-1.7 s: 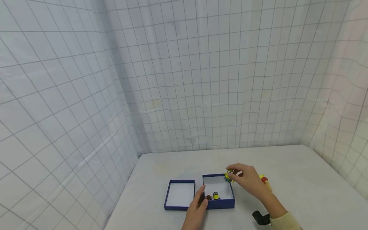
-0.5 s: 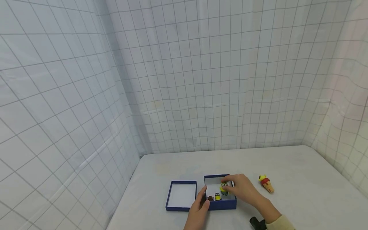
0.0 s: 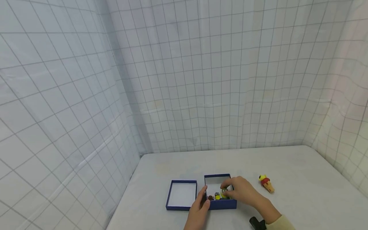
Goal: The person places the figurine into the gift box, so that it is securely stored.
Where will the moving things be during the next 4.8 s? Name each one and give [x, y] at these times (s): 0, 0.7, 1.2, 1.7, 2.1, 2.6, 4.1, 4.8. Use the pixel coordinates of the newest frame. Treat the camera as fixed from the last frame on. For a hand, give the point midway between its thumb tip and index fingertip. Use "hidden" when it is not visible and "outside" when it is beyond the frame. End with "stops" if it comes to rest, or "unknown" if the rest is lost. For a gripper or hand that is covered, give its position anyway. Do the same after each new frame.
right hand: [215, 192] [217, 194] [217, 193] [220, 186] [227, 183] [240, 181] [257, 182] [257, 185]

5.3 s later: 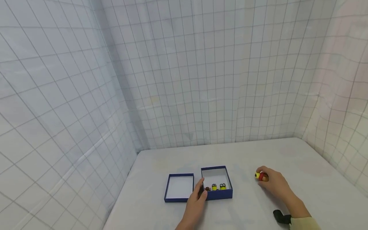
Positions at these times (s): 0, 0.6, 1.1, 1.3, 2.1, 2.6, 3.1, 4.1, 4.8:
red and yellow figurine with tan base: [262, 176] [261, 176] [260, 175] [260, 175] [258, 173] [250, 176] [248, 176] [241, 168] [231, 166]
right hand: [252, 178] [249, 176] [249, 174] [248, 174] [246, 173] [241, 173] [239, 173] [233, 165] [225, 163]

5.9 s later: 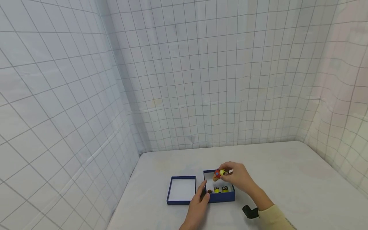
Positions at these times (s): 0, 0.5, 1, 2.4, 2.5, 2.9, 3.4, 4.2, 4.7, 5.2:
red and yellow figurine with tan base: [219, 174] [213, 179] stops
right hand: [214, 173] [209, 177] [209, 178] [214, 176] [215, 175] [212, 175] [204, 180] [183, 190] [181, 194] [181, 191]

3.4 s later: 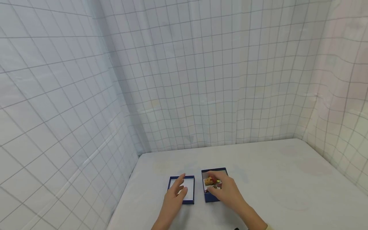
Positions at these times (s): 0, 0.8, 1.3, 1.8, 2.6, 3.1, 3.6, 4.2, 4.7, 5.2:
blue gift box lid: [181, 190] [181, 190] [180, 190] [180, 190] [178, 188] [178, 186] [179, 181] [188, 173] [199, 169] [208, 168]
left hand: [181, 179] [164, 184] [163, 187] [163, 187] [160, 185] [161, 184] [161, 180] [171, 173] [182, 172] [191, 172]
right hand: [201, 180] [181, 190] [179, 194] [179, 191] [182, 186] [182, 184] [184, 179] [194, 172] [206, 169] [216, 168]

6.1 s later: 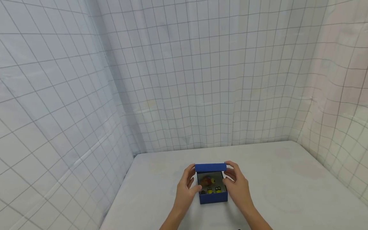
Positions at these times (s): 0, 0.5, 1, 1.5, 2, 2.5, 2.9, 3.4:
blue gift box lid: [210, 167] [209, 166] [211, 168] [210, 173] [211, 177] [212, 179] stops
left hand: [192, 174] [192, 175] [193, 176] [193, 181] [194, 185] [195, 187] [195, 189] [195, 190]
right hand: [218, 170] [217, 168] [218, 170] [218, 176] [221, 181] [221, 184] stops

